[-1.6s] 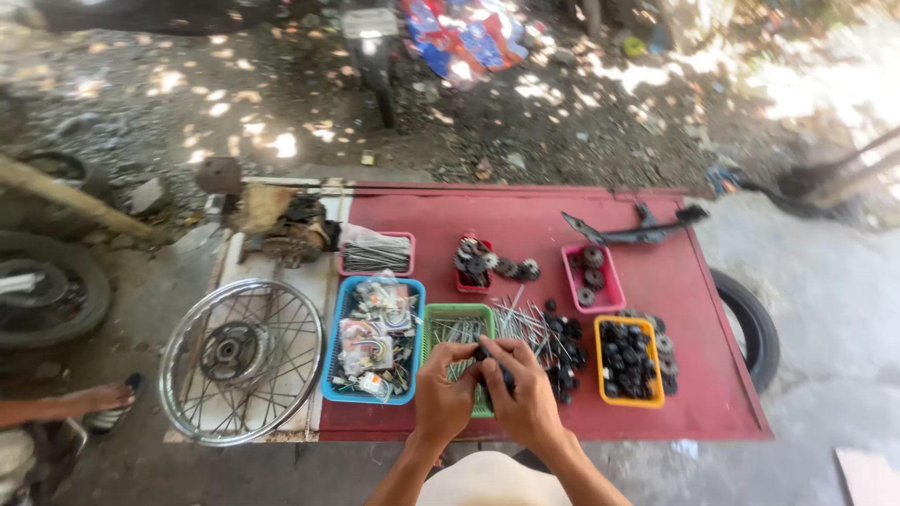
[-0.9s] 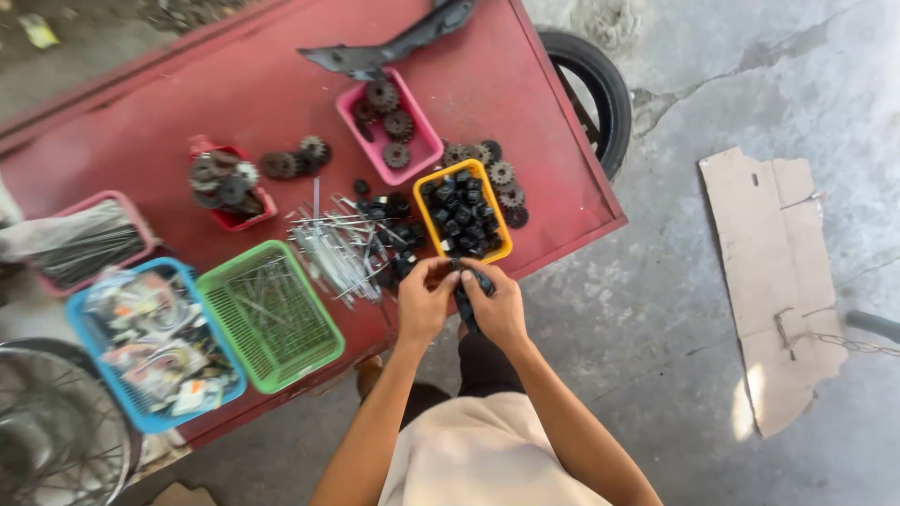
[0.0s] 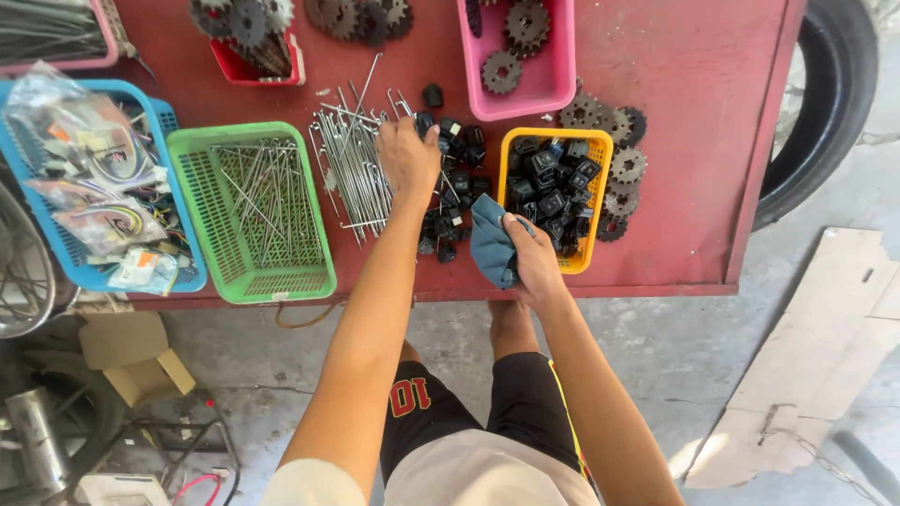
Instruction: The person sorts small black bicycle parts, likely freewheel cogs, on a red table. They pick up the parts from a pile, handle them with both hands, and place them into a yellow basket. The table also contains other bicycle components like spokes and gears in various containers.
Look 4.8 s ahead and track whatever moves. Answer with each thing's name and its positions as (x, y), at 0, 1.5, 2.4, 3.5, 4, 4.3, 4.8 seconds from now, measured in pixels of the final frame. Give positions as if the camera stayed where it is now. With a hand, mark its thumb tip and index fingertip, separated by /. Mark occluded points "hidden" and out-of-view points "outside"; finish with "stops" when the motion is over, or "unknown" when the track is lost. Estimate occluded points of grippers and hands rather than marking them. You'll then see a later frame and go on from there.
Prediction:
dark blue-grey rag: (492, 243) outside outside outside outside outside outside
small black part: (423, 124) (355, 446) outside outside outside outside outside
left hand: (436, 131)/(414, 125) (369, 454)/(387, 399) outside/(338, 446) outside outside outside outside
right hand: (509, 210)/(503, 232) outside/(371, 458) outside outside outside outside outside

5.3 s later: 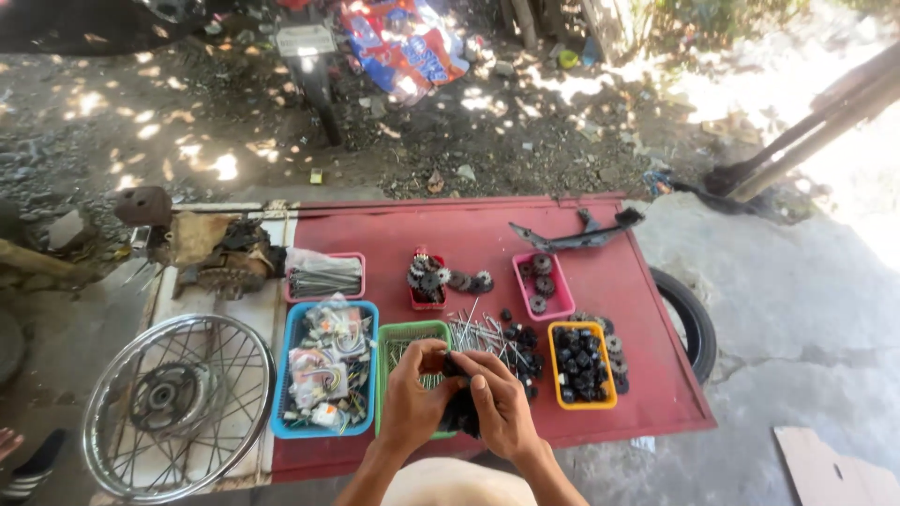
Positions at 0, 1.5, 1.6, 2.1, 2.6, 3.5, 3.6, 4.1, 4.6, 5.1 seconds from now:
dark blue-grey rag: (458, 403) (491, 402) (494, 395) (462, 405) (444, 409) (464, 381) (450, 381) (458, 372) (505, 354) (452, 377)
small black part: (450, 364) (482, 359) (482, 352) (434, 368) (430, 352) (437, 358) (424, 358) (444, 358) (491, 337) (425, 358)
left hand: (460, 383)/(447, 348) (490, 377)/(483, 349) (487, 367)/(480, 343) (451, 375)/(431, 360) (444, 364)/(427, 346) (444, 366)/(433, 350) (432, 368)/(418, 351) (448, 375)/(450, 348) (493, 353)/(488, 328) (435, 367)/(419, 354)
right hand: (473, 379)/(453, 358) (511, 365)/(484, 346) (510, 364)/(484, 341) (456, 372)/(431, 360) (458, 377)/(443, 356) (463, 380)/(445, 351) (447, 379)/(426, 352) (459, 384)/(444, 344) (504, 365)/(491, 323) (470, 388)/(433, 362)

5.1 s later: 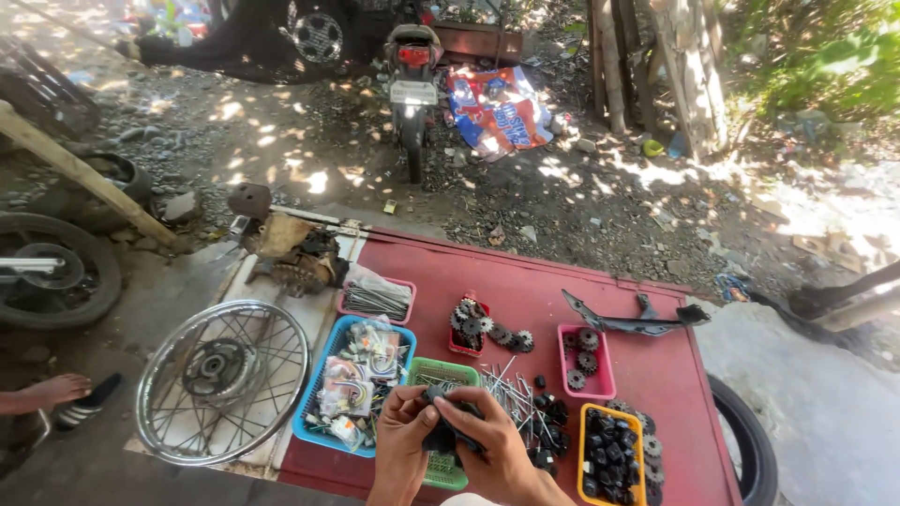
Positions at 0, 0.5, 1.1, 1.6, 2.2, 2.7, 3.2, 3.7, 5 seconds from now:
dark blue-grey rag: (447, 426) (439, 422) (535, 443) (561, 428) (510, 435) (495, 450) (559, 450) (551, 478) (516, 438)
small black part: (427, 399) (431, 389) (517, 405) (548, 425) (458, 395) (470, 431) (519, 441) (515, 476) (490, 420)
left hand: (436, 412)/(425, 394) (438, 409)/(431, 388) (515, 420)/(513, 396) (564, 440)/(542, 413) (454, 411)/(450, 380) (465, 461)/(473, 419) (515, 461)/(511, 422) (511, 482)/(517, 464) (489, 428)/(499, 410)
right hand: (463, 444)/(433, 405) (440, 438)/(436, 386) (553, 459)/(545, 411) (580, 419)/(556, 382) (510, 427)/(502, 410) (487, 429)/(490, 427) (542, 433)/(532, 424) (537, 480)/(526, 465) (493, 438)/(500, 402)

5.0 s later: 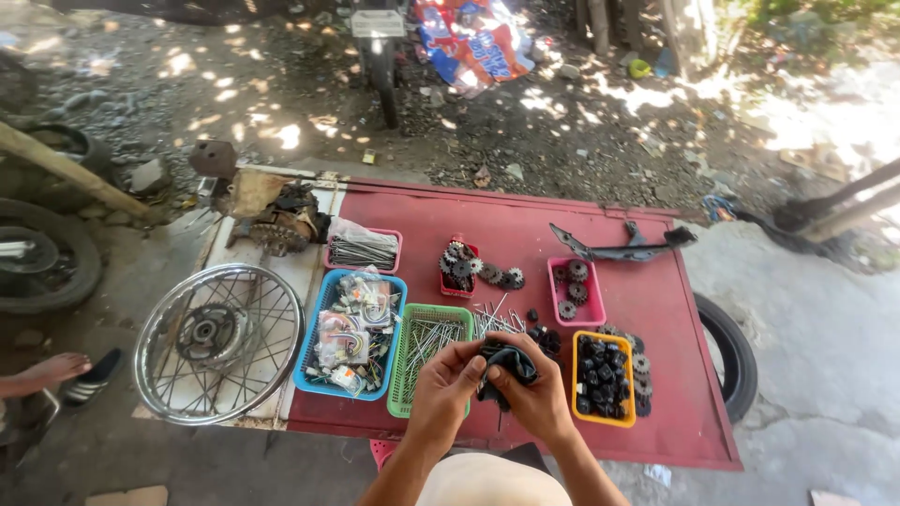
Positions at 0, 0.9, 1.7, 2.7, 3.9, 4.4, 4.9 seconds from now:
dark blue-grey rag: (506, 370) (490, 376) (481, 412) (603, 364) (554, 339) (507, 385) (500, 366)
small black part: (481, 357) (462, 359) (462, 394) (589, 354) hidden hidden hidden
small black part: hidden hidden hidden hidden (535, 335) (490, 373) (483, 353)
left hand: (481, 364)/(489, 346) (457, 364)/(465, 347) (458, 398)/(474, 387) (588, 362)/(584, 353) (535, 337)/(537, 328) (489, 374)/(492, 379) (477, 354)/(481, 362)
right hand: (485, 373)/(489, 339) (475, 377)/(472, 344) (466, 410)/(468, 376) (598, 357)/(598, 352) (544, 340)/(548, 319) (491, 387)/(493, 365) (487, 374)/(485, 348)

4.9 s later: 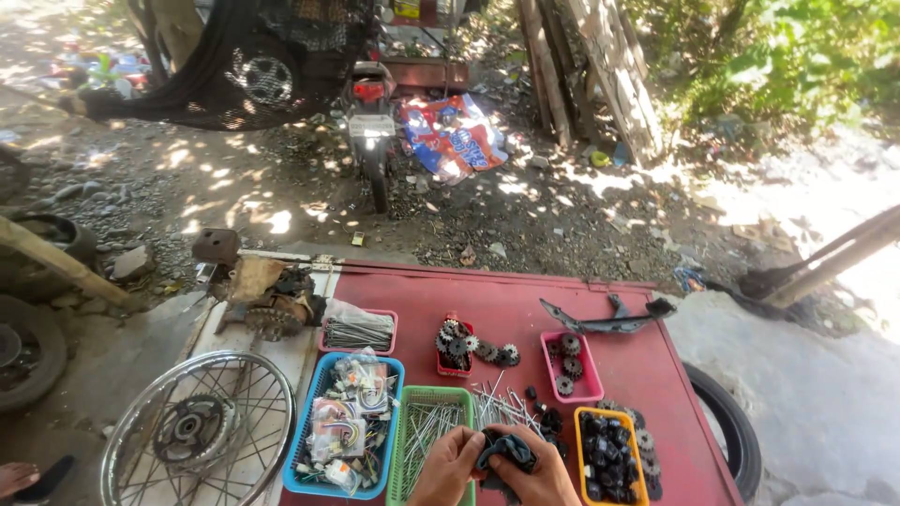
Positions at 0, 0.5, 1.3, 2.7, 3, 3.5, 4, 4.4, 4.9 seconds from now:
dark blue-grey rag: (508, 454) (538, 446) (502, 462) (539, 459) (512, 466) (505, 491) (569, 480) (563, 475) (493, 457)
small black part: (487, 439) (512, 438) (470, 440) (512, 457) (483, 454) (479, 468) (531, 467) (530, 471) (464, 444)
left hand: (480, 439)/(484, 448) (507, 440)/(512, 441) (463, 451)/(469, 437) (516, 475)/(512, 447) (482, 470)/(482, 451) (475, 481)/(477, 465) (526, 477)/(524, 460) (530, 486)/(524, 469) (461, 460)/(460, 444)
right hand: (495, 465)/(490, 434) (527, 457)/(514, 426) (494, 453)/(487, 440) (533, 473)/(521, 459) (495, 476)/(489, 456) (483, 492)/(485, 472) (551, 485)/(541, 473) (551, 489)/(546, 471) (482, 461)/(473, 442)

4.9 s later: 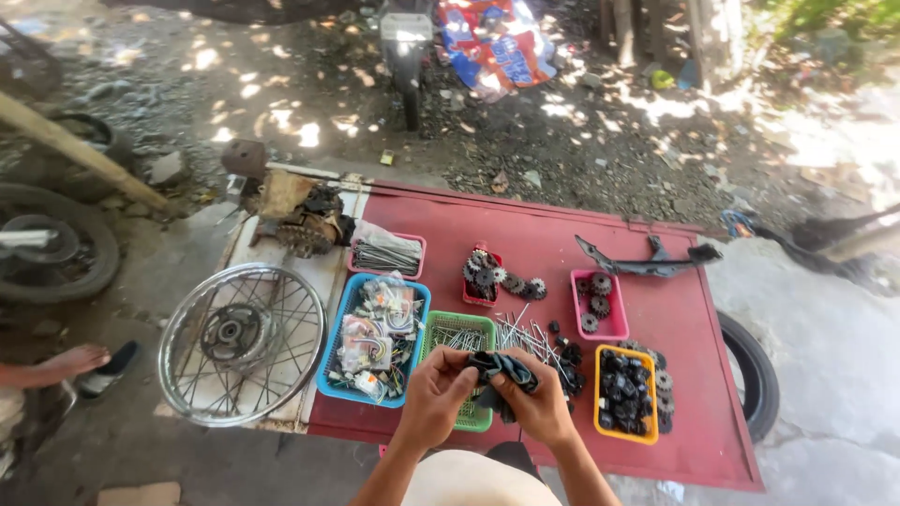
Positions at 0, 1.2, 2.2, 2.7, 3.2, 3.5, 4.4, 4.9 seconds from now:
dark blue-grey rag: (505, 377) (569, 374) (481, 376) (513, 366) (545, 375) (524, 368) (473, 356) (535, 356)
small black part: (478, 363) (542, 379) (473, 339) (501, 342) (521, 354) (505, 348) (467, 330) (513, 336)
left hand: (474, 376)/(474, 363) (553, 397)/(547, 372) (467, 344)/(475, 330) (506, 367)/(506, 343) (512, 365)/(510, 353) (501, 363)/(497, 354) (462, 340)/(464, 335) (503, 347)/(503, 344)
right hand: (494, 378)/(487, 362) (558, 369)/(551, 351) (481, 374)/(482, 346) (511, 359)/(509, 333) (549, 375)/(540, 341) (526, 360)/(512, 339) (475, 358)/(476, 328) (537, 357)/(525, 332)

